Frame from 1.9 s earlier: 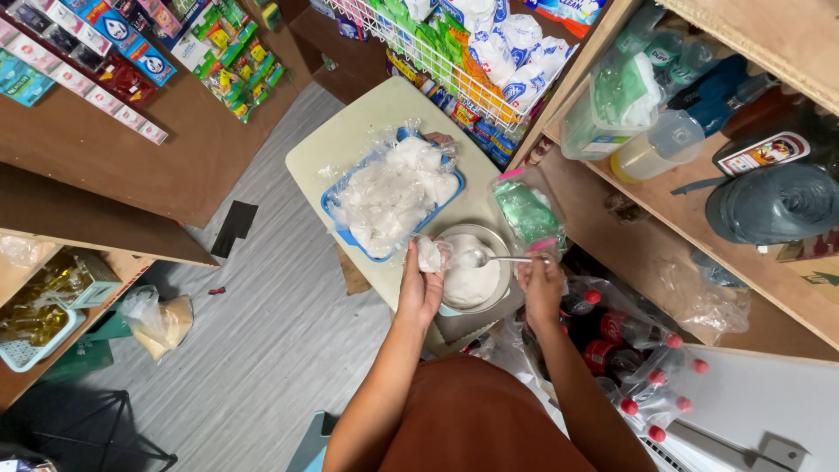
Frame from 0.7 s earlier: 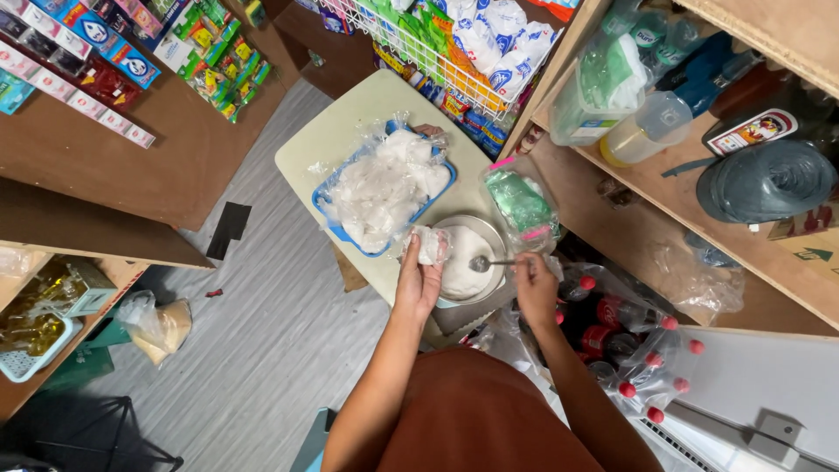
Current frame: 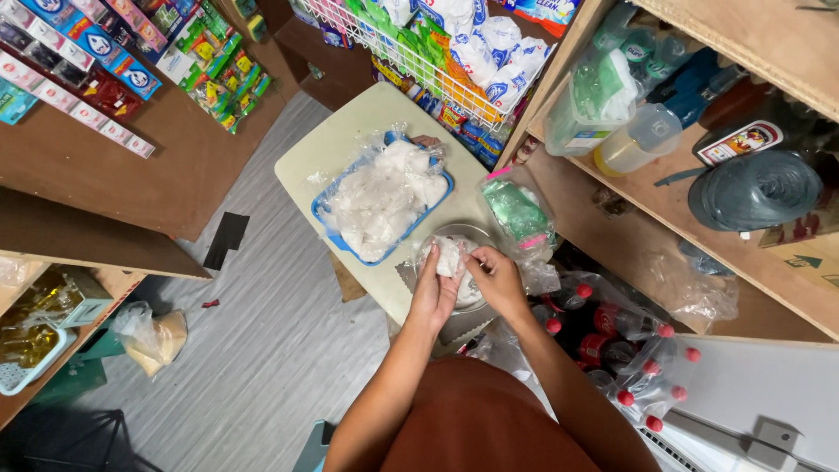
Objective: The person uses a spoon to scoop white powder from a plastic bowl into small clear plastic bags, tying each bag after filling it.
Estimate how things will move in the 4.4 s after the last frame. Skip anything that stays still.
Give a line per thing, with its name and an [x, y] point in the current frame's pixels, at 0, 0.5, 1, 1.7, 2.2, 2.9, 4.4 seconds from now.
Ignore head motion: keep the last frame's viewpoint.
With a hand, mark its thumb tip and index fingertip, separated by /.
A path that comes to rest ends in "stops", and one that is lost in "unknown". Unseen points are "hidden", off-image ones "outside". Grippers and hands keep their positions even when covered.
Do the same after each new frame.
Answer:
small clear bag of white powder: [447, 257] [450, 258] [458, 255] [467, 252] [468, 261] [470, 257] [443, 261]
left hand: [434, 247]/[442, 239] [426, 254]/[443, 249] [408, 251]/[430, 249] [467, 256]/[470, 222] [464, 250]/[466, 229] [470, 238]/[466, 233] [423, 242]/[443, 228]
right hand: [466, 258]/[469, 262] [480, 254]/[477, 259] [490, 248]/[485, 254] [482, 257]/[479, 261] [489, 256]/[487, 260] [479, 251]/[479, 240] [474, 275]/[468, 253]

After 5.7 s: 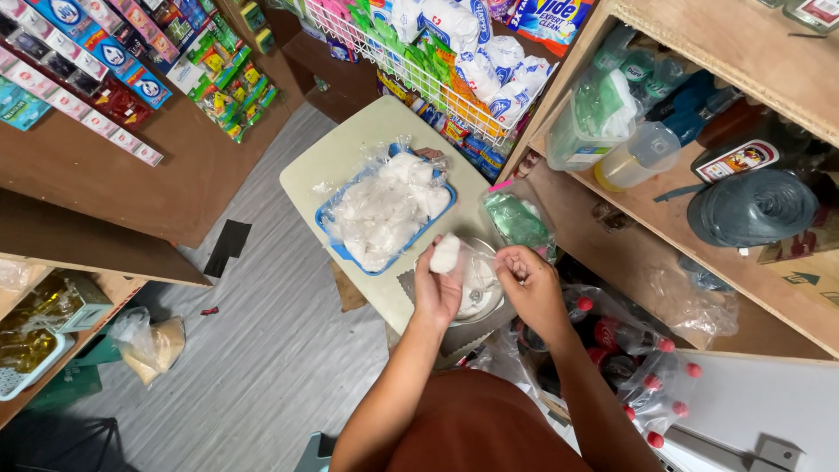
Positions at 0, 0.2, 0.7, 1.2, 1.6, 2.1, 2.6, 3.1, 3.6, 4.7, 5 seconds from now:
metal spoon: [482, 292] [482, 292] [482, 292] [482, 292] [482, 292] [482, 292] [485, 277] [482, 274] [473, 278] [532, 244] [527, 250]
small clear bag of white powder: [450, 257] [434, 248] [426, 246] [424, 246] [429, 247] [409, 247] [398, 250] [391, 255] [389, 258] [411, 249] [417, 249]
left hand: [430, 247]/[442, 239] [416, 244]/[421, 227] [404, 241]/[408, 224] [396, 241]/[405, 227] [396, 242]/[409, 226] [383, 240]/[390, 225] [368, 244]/[377, 229] [359, 251]/[370, 233] [356, 253]/[367, 235] [384, 244]/[391, 230] [388, 244]/[396, 228]
right hand: [496, 267]/[496, 261] [500, 271]/[512, 253] [466, 278]/[470, 271] [482, 283]/[482, 270] [475, 256]/[474, 240] [516, 243]/[519, 234] [486, 270]/[496, 265] [489, 265]/[494, 257] [471, 273]/[471, 271] [577, 241]/[565, 244] [563, 241]/[550, 246]

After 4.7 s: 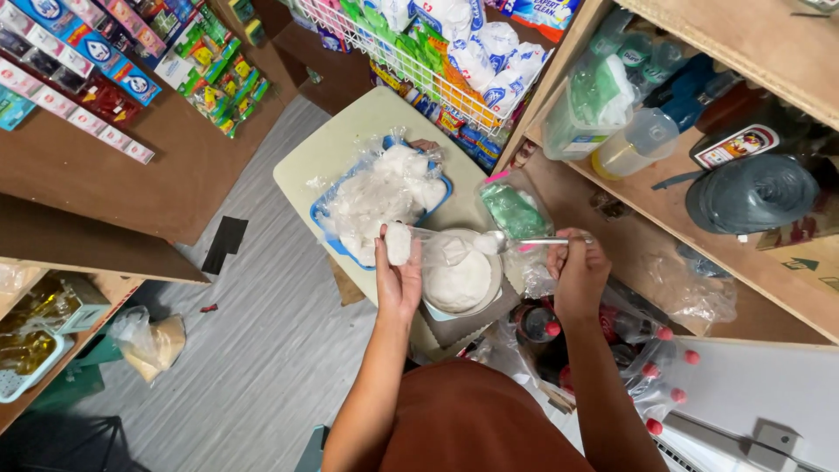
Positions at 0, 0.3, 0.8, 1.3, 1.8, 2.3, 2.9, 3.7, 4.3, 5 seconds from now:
metal spoon: [527, 241] [521, 248] [453, 254] [507, 245] [453, 259] [465, 260] [528, 248] [489, 254] [463, 268] [456, 272]
small clear bag of white powder: [405, 245] [411, 246] [419, 246] [394, 247] [375, 253] [382, 253] [412, 248] [411, 246] [380, 250] [380, 252]
left hand: [377, 241]/[385, 226] [382, 241]/[389, 225] [393, 241]/[402, 225] [357, 244]/[368, 225] [337, 254]/[348, 236] [345, 252]/[357, 234] [374, 243]/[386, 225] [375, 242]/[387, 225] [342, 249]/[353, 231] [341, 252]/[352, 234]
right hand: [574, 235]/[561, 238] [559, 235]/[546, 240] [484, 254]/[476, 247] [557, 243]/[543, 249] [472, 255]/[464, 253] [490, 259]/[480, 256] [568, 241]/[556, 243] [525, 261]/[515, 255] [489, 266]/[483, 261] [476, 265]/[469, 266]

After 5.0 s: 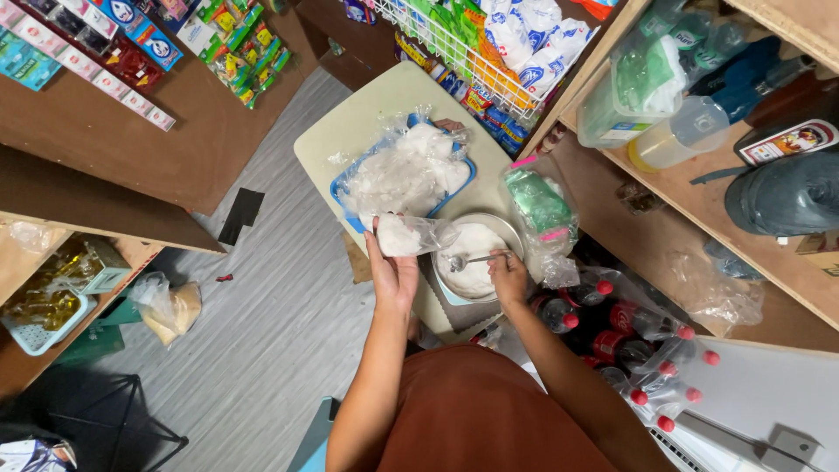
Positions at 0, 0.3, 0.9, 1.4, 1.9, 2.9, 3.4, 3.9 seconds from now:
metal spoon: [477, 260] [508, 249] [482, 243] [513, 260] [494, 273] stops
small clear bag of white powder: [404, 236] [416, 234] [438, 235] [434, 235] [445, 243] [481, 205] [487, 202] [423, 137]
left hand: [365, 233]/[376, 215] [376, 231]/[388, 213] [403, 228]/[417, 210] [395, 230]/[408, 212] [411, 234]/[425, 221] [473, 182]/[496, 171] [480, 163]/[493, 159] [423, 107]/[435, 114]
right hand: [498, 254]/[490, 253] [537, 251]/[529, 249] [507, 250]/[500, 241] [532, 264]/[527, 257] [520, 251]/[513, 239] [533, 195]/[527, 186] [488, 220]/[491, 202] [502, 252]/[502, 234]

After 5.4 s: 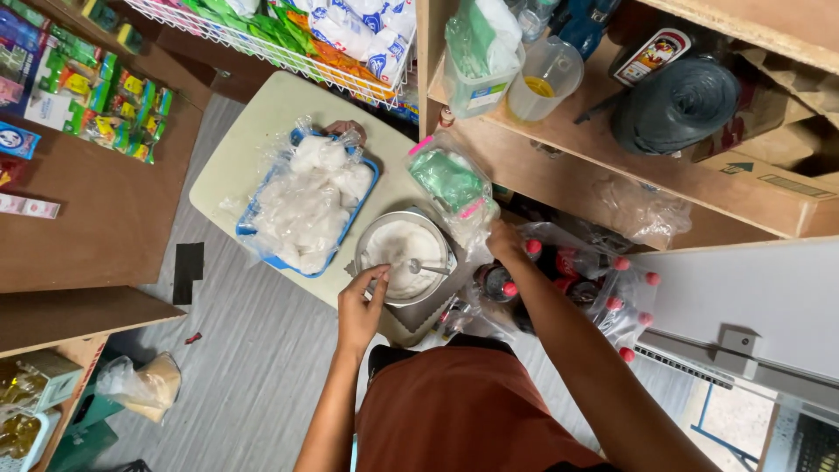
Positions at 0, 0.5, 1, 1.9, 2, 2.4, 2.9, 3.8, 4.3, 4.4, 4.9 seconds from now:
bunch of empty clear plastic bags: [477, 239] [463, 255] [434, 268] [403, 277] [402, 273] [412, 263] [428, 225] [457, 209] hidden hidden hidden
single empty clear plastic bag: hidden hidden hidden hidden hidden hidden [494, 251] [514, 264] [447, 306] [443, 304] [430, 307]
left hand: [386, 277]/[387, 268] [444, 266]/[436, 245] [418, 285]/[411, 258] [403, 280]/[415, 280] [397, 278]/[410, 280] [385, 265]/[388, 255] [412, 222]/[411, 216] [470, 206]/[461, 191] [406, 320]/[418, 306] [420, 332]/[415, 313] [398, 324]/[406, 314]
right hand: [490, 237]/[493, 229] [476, 249]/[471, 238] [459, 260]/[456, 250] [447, 274]/[442, 272] [449, 271]/[443, 270] [481, 263]/[476, 255] [537, 261]/[533, 255] [565, 269]/[558, 263] [472, 278]/[471, 269] [468, 280]/[467, 270] [465, 285]/[453, 284]

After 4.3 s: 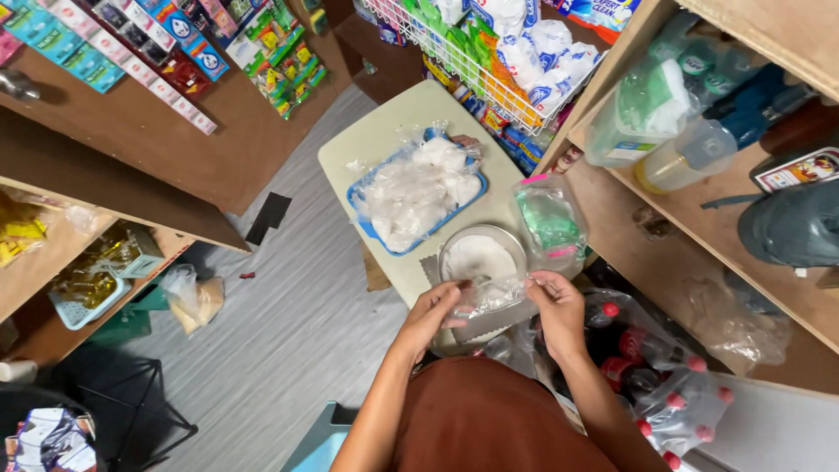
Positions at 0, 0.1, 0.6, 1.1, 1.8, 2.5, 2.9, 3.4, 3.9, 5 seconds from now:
single empty clear plastic bag: [494, 296] [491, 293] [479, 291] [472, 287] [477, 280] [471, 277] [473, 274] stops
left hand: [457, 289]/[469, 284] [464, 306]/[465, 290] [447, 291]/[456, 287] [429, 277]/[436, 280] [431, 273]/[435, 274] [422, 263]/[433, 261] [477, 297]/[459, 264] [467, 271]/[466, 263] [462, 281]/[460, 269] [452, 276]/[455, 269]
right hand: [527, 284]/[528, 276] [522, 283]/[524, 275] [517, 287]/[505, 282] [520, 288]/[515, 288] [548, 274]/[539, 278] [528, 287]/[524, 275] [507, 294]/[503, 259] [490, 289]/[498, 260] [486, 287]/[493, 267] [509, 275]/[506, 262]

